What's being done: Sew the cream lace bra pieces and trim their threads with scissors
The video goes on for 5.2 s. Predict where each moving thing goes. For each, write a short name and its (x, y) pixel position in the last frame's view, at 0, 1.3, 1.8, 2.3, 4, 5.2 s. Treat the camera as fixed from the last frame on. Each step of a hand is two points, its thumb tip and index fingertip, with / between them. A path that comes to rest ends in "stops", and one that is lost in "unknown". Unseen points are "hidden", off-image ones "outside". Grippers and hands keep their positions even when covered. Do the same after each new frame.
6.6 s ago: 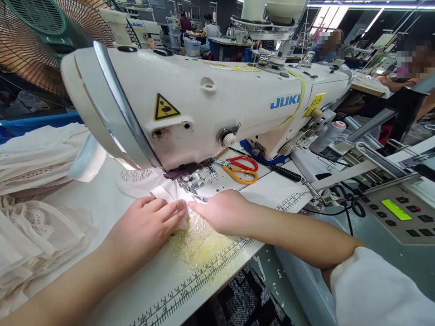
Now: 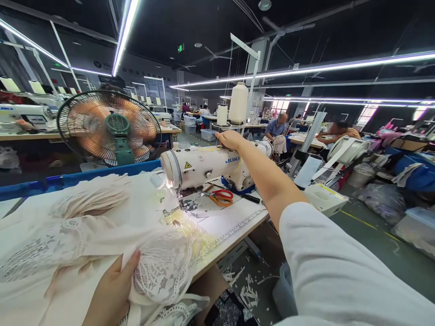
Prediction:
cream lace bra piece: (162, 270) (200, 266) (210, 294) (201, 277) (198, 255) (184, 244)
right hand: (214, 133)/(219, 145) (197, 251)/(211, 247) (246, 280)/(226, 285) (215, 303)/(188, 302) unknown

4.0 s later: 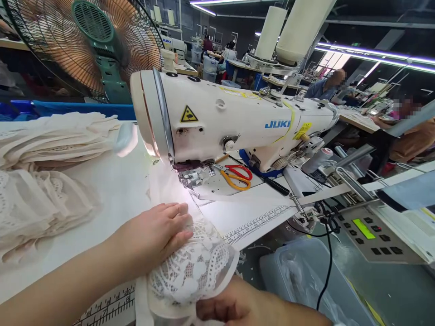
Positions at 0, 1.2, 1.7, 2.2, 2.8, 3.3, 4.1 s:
cream lace bra piece: (189, 263) (173, 234) (172, 223) (162, 275) (154, 275) (150, 250) (146, 225)
left hand: (193, 231)/(187, 235) (188, 209)/(183, 197) (178, 209)/(175, 192) (183, 232)/(186, 241) (179, 230)/(197, 222) (174, 210)/(189, 212) (163, 187)/(180, 190)

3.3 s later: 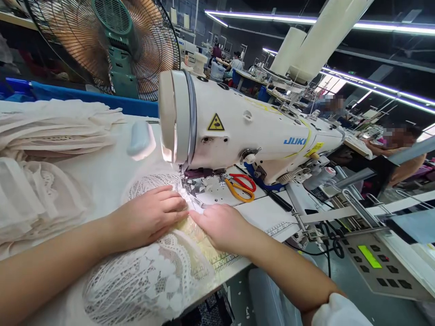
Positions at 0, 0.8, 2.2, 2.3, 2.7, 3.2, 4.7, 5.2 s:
cream lace bra piece: (146, 263) (143, 232) (162, 244) (164, 242) (167, 239) (165, 228) (166, 202) (170, 200)
left hand: (177, 219)/(191, 221) (166, 190)/(182, 195) (165, 206)/(166, 210) (166, 203)/(165, 208) (173, 197)/(169, 202) (172, 186)/(169, 188) (155, 195)/(150, 181) (160, 185)/(150, 178)
right hand: (204, 230)/(190, 214) (199, 225)/(187, 202) (188, 233)/(184, 220) (191, 229)/(185, 217) (194, 222)/(193, 222) (191, 215)/(189, 208) (204, 225)/(188, 206) (224, 243)/(199, 234)

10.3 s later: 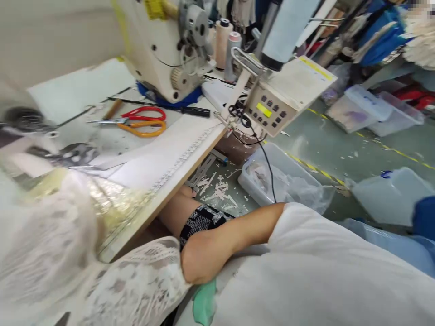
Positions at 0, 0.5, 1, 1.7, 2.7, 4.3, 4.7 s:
cream lace bra piece: hidden (56, 288) (82, 281) (129, 260) (147, 253) (146, 236) (143, 236)

